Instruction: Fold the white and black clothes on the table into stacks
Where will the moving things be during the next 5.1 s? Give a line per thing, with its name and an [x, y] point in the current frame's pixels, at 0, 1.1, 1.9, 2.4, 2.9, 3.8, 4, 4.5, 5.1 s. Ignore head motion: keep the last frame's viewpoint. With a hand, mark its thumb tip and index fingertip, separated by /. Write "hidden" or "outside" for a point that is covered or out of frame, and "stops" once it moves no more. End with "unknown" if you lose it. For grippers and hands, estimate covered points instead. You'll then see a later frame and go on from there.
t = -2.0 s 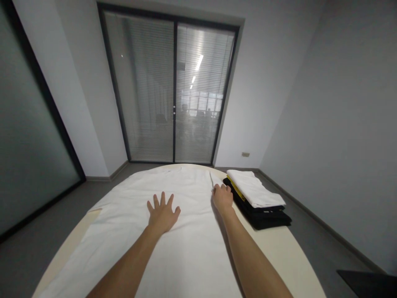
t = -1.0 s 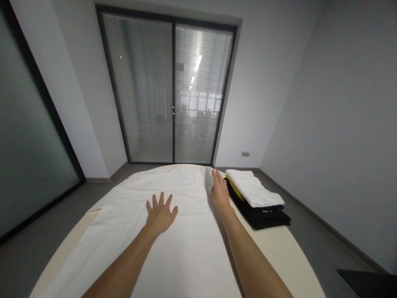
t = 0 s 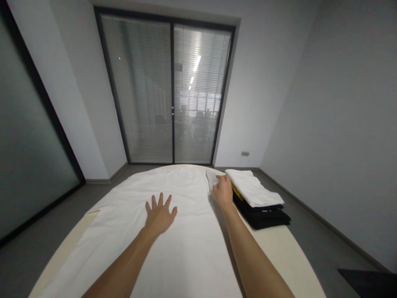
right hand: [220, 185]/[218, 177] [218, 185]/[218, 184] [211, 191]/[210, 188] [210, 190]/[215, 185] [217, 180]/[215, 181] [213, 199]/[207, 188] [206, 203]/[204, 195] [198, 190]/[199, 189] [198, 196]/[199, 185]

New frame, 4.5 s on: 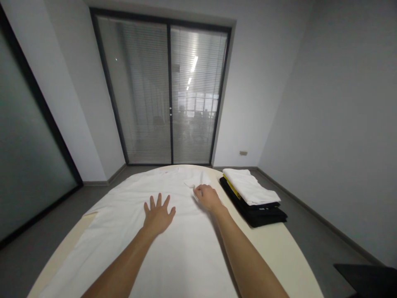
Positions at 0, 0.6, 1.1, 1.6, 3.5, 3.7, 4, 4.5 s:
right hand: [196, 190]/[197, 189] [196, 196]/[197, 184] [193, 181]/[192, 180] [191, 185]/[195, 181] [208, 187]/[210, 187] unknown

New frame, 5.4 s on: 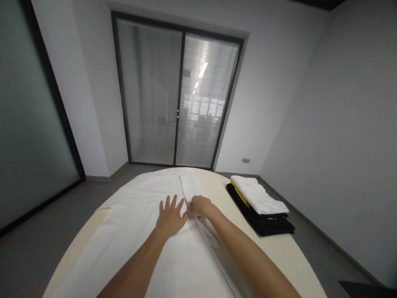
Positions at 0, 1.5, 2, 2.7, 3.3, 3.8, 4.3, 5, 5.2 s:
white T-shirt: [174, 232] [184, 229] [191, 226] [189, 243] [193, 245] [201, 243] [193, 238] [193, 233] [192, 232]
left hand: [185, 213]/[183, 199] [197, 203]/[194, 194] [209, 201]/[206, 192] [200, 223]/[199, 212] [203, 228]/[209, 216] [211, 237]/[221, 235] [212, 235]/[220, 230] [213, 201]/[212, 201] [211, 205]/[211, 201]

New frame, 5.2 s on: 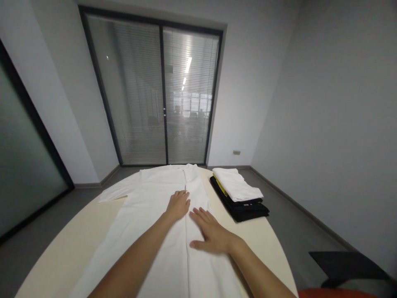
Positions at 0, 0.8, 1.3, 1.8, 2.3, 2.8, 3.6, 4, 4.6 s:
white T-shirt: [167, 226] [166, 229] [162, 229] [161, 223] [163, 221] [164, 215] [165, 220] [166, 226] [167, 225]
left hand: [189, 198]/[190, 194] [200, 283]/[212, 250] [200, 294]/[212, 264] [176, 284]/[192, 247] [182, 290]/[195, 252] [182, 263]/[196, 251] [185, 263]/[196, 247] outside/[216, 256] [124, 203]/[117, 200]
right hand: [192, 250]/[190, 214] [199, 223]/[196, 210] [195, 225]/[193, 211] [197, 223]/[194, 213] [194, 190]/[194, 191] [187, 178]/[190, 177] [182, 180]/[186, 179] [187, 189]/[189, 187] [186, 190]/[188, 187]

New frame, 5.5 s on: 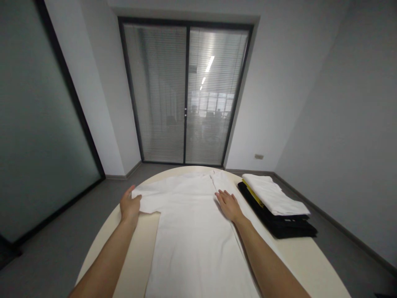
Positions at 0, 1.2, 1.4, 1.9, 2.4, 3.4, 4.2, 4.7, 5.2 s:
right hand: [217, 195]/[216, 194] [216, 196]/[214, 193] [210, 196]/[209, 197] [187, 192]/[190, 194] [188, 187]/[191, 180] [169, 187]/[172, 187] [172, 192]/[174, 186] [215, 198]/[219, 190] [218, 202]/[218, 194]

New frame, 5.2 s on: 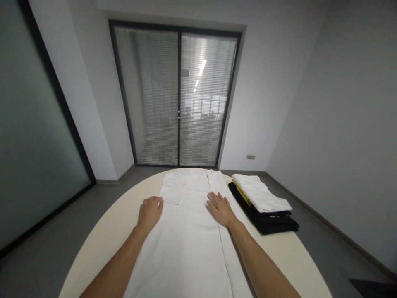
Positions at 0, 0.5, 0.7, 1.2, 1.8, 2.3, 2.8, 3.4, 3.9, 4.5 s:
white T-shirt: [190, 226] [189, 226] [188, 227] [190, 227] [197, 228] [199, 229] [204, 231] [205, 232] [207, 237] [211, 241]
left hand: [161, 201]/[162, 199] [162, 199]/[162, 195] [162, 201]/[163, 196] [170, 201]/[170, 191] [184, 211]/[187, 200] [183, 220]/[181, 222] [193, 214]/[193, 221] [183, 210]/[187, 206] [187, 223]/[189, 208] [190, 230]/[189, 209]
right hand: [208, 202]/[209, 194] [208, 203]/[208, 196] [202, 208]/[201, 199] [190, 222]/[187, 209] [192, 219]/[190, 206] [193, 218]/[190, 208] [196, 216]/[193, 216] [191, 209]/[191, 217] [197, 279]/[195, 224] outside

